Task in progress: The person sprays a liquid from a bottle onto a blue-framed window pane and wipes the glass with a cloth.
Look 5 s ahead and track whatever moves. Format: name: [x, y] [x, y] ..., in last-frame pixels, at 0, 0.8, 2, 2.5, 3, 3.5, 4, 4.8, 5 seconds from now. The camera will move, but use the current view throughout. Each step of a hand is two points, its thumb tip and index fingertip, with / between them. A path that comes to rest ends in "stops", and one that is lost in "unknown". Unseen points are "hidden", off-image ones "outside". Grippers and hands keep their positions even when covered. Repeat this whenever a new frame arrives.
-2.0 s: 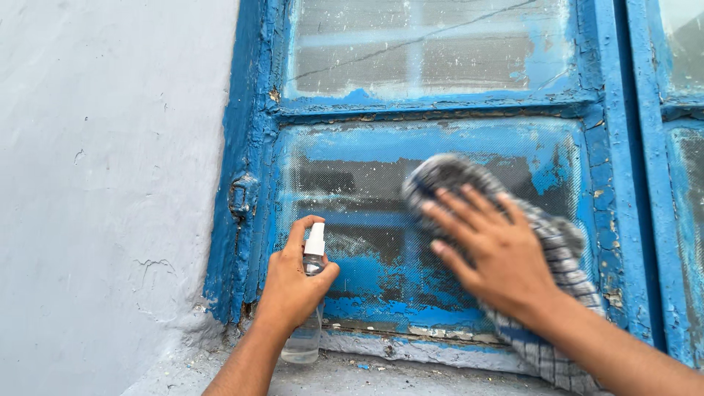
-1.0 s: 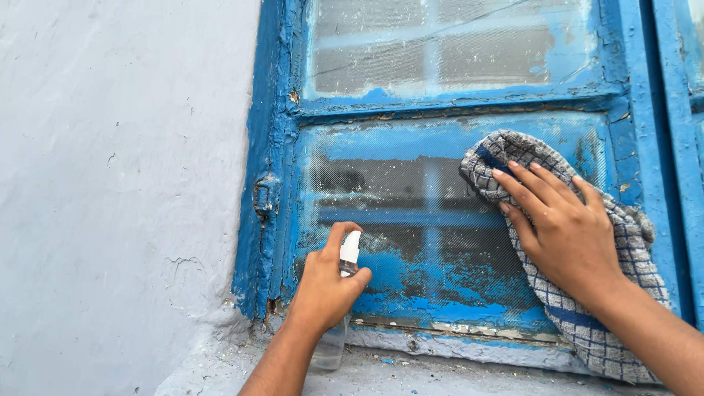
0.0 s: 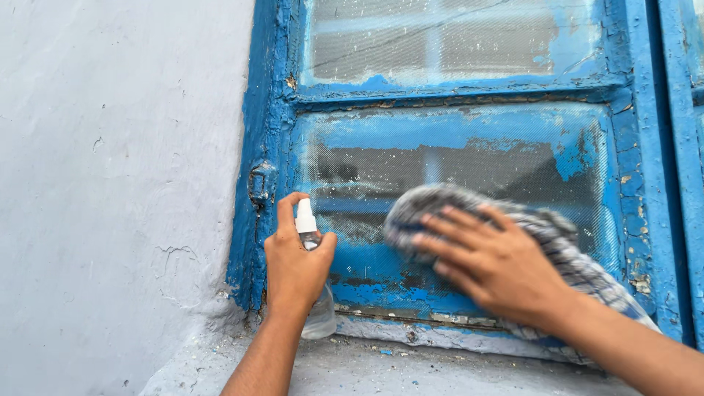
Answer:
grey checked cloth with blue stripe: [517, 266] [420, 269] [616, 250] [590, 267] [566, 299] [580, 281] [618, 263] [566, 292] [626, 254]
left hand: [327, 234]/[306, 197] [311, 229]/[286, 192] [341, 242]/[327, 202] [347, 247]/[334, 205] stops
right hand: [439, 273]/[416, 239] [356, 299]/[322, 297] [550, 201]/[543, 161] [507, 254]/[479, 216] [493, 322]/[441, 310] [505, 274]/[470, 246] [542, 225]/[525, 191] [497, 308]/[437, 293] [554, 209]/[534, 170]

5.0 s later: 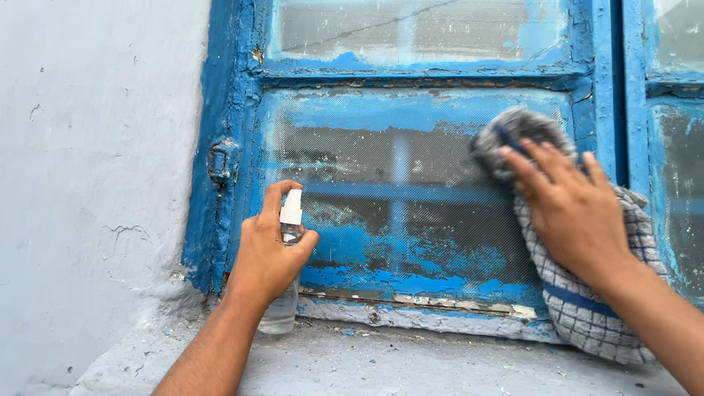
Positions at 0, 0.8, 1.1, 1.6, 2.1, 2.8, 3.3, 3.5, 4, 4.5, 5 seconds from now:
clear spray bottle with white nozzle: [284, 263] [286, 262] [285, 265] [284, 263] [283, 257] [257, 245] [264, 249] [272, 252] [278, 256] [280, 259] [291, 262]
grey checked cloth with blue stripe: [577, 236] [557, 244] [530, 268] [512, 282] [537, 214] [363, 222] [484, 262] [555, 269] [423, 263] [563, 235] [552, 291]
left hand: [310, 230]/[298, 187] [311, 231]/[298, 187] [310, 229]/[298, 185] [309, 230]/[297, 187] [303, 220]/[289, 176] [266, 208]/[230, 165] [275, 217]/[254, 170] [285, 220]/[269, 171] [303, 225]/[285, 177] [304, 227]/[290, 179] [313, 235]/[305, 189]
right hand: [515, 193]/[498, 154] [488, 210]/[470, 178] [457, 264]/[415, 239] [444, 302]/[403, 281] [493, 140]/[504, 103] [285, 246]/[267, 226] [429, 296]/[387, 283] [510, 294]/[460, 281] [355, 292]/[320, 269] [509, 178]/[514, 135] [524, 309]/[453, 289]

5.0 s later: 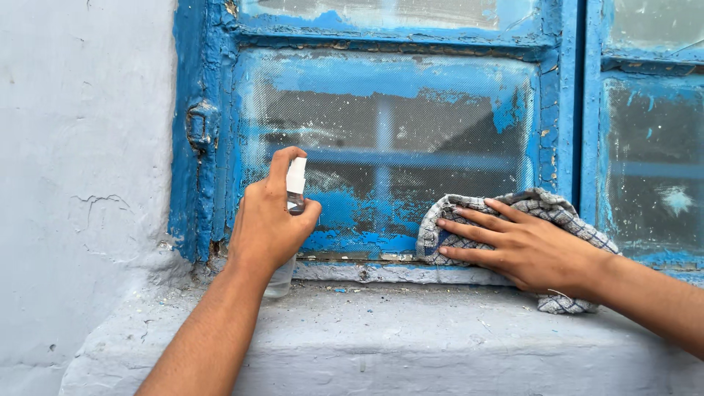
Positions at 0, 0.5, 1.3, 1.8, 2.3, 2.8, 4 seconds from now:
clear spray bottle with white nozzle: [287, 229] [280, 224] [272, 223] [273, 225] [273, 228] [277, 229] [274, 224]
grey checked cloth with blue stripe: [519, 246] [433, 225] [418, 222] [519, 183] [494, 192] [446, 215] [513, 183]
left hand: [308, 203]/[298, 156] [303, 195]/[287, 149] [296, 191]/[279, 144] [295, 192]/[281, 147] stops
right hand: [495, 263]/[435, 249] [372, 252]/[338, 234] [364, 234]/[347, 197] [485, 122]/[503, 88] [440, 150]/[440, 113] [373, 218]/[359, 182] [468, 119]/[478, 85]

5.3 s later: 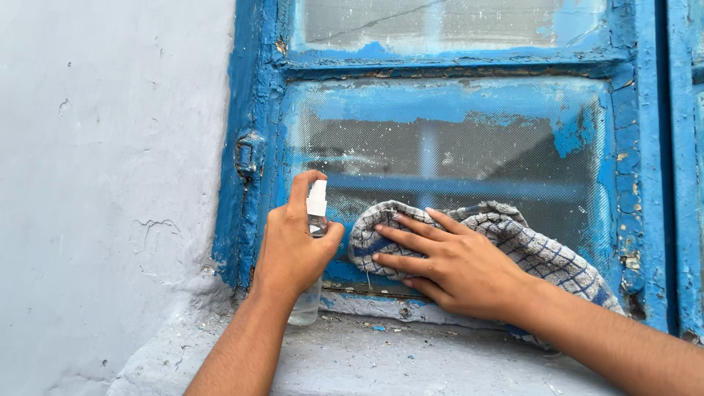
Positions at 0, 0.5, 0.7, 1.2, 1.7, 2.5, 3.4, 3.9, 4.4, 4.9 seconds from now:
clear spray bottle with white nozzle: [310, 253] [304, 254] [308, 253] [303, 249] [289, 247] [349, 284] [376, 283] [361, 276] [353, 269] [348, 264]
grey checked cloth with blue stripe: [484, 264] [499, 273] [562, 225] [483, 262] [644, 219] [662, 274] [660, 270] [657, 273] [604, 287] [585, 245]
left hand: [334, 221]/[320, 175] [329, 221]/[315, 174] [330, 221]/[316, 175] [326, 218]/[312, 175] [315, 215]/[297, 172] [380, 252]/[385, 201] [407, 280]/[430, 224] [391, 266]/[410, 211] [381, 253]/[388, 193] [379, 246]/[384, 185]
right hand: [410, 284]/[377, 255] [418, 277]/[382, 261] [494, 167]/[487, 133] [412, 278]/[374, 252] [586, 162]/[562, 122] [578, 242]/[547, 195] [573, 241]/[546, 198] [573, 250]/[543, 205] [493, 316]/[457, 294] [494, 211]/[476, 176]

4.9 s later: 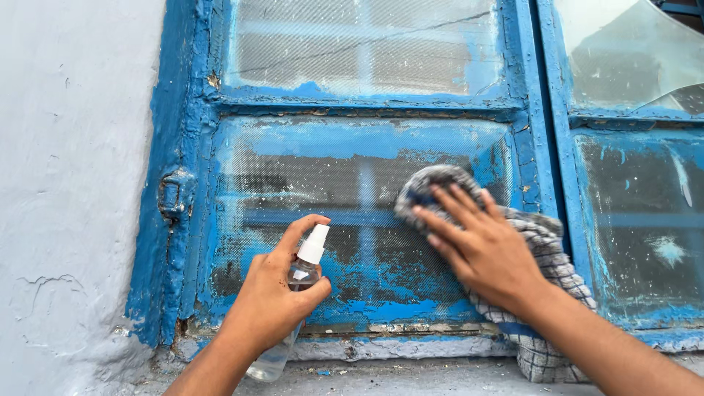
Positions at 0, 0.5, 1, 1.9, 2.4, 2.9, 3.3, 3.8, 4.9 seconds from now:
clear spray bottle with white nozzle: [293, 304] [278, 290] [279, 294] [275, 292] [280, 296] stops
grey checked cloth with blue stripe: [508, 266] [515, 263] [455, 293] [519, 261] [454, 293] [486, 271] [523, 259] [480, 275] [498, 263]
left hand: [324, 282]/[327, 219] [305, 263]/[296, 200] [308, 267]/[298, 206] [305, 268]/[295, 208] [308, 272]/[302, 211] stops
right hand: [431, 239]/[413, 206] [450, 210]/[438, 176] [379, 325]/[342, 308] [444, 212]/[430, 183] [386, 315]/[339, 307] [404, 255]/[386, 224] [452, 200]/[443, 168] [399, 272]/[373, 243] [410, 251]/[394, 214]

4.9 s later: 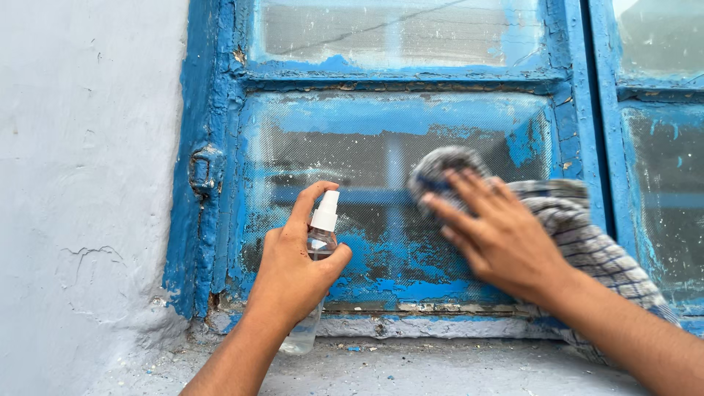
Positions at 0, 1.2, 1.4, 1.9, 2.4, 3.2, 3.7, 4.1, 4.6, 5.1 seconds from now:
clear spray bottle with white nozzle: [312, 273] [313, 270] [314, 271] [303, 272] [299, 271] [260, 264] [240, 254] [230, 262] [240, 260] [230, 253]
grey checked cloth with blue stripe: [539, 244] [566, 238] [567, 235] [473, 232] [560, 225] [534, 278] [390, 269] [394, 252] [477, 209] [347, 222]
left hand: [341, 247]/[335, 185] [342, 249]/[335, 187] [342, 246]/[335, 188] [335, 249]/[325, 190] [329, 245]/[315, 188] [285, 236]/[271, 180] [260, 224]/[235, 172] [251, 230]/[223, 178] [259, 227]/[236, 173] [250, 223]/[223, 169]
right hand: [442, 232]/[425, 193] [494, 174]/[488, 136] [506, 162]/[505, 127] [420, 218]/[377, 201] [516, 165]/[508, 127] [491, 304]/[425, 291] [327, 314]/[279, 292] [310, 269]/[274, 240] [455, 132]/[476, 92] [274, 208]/[252, 171]

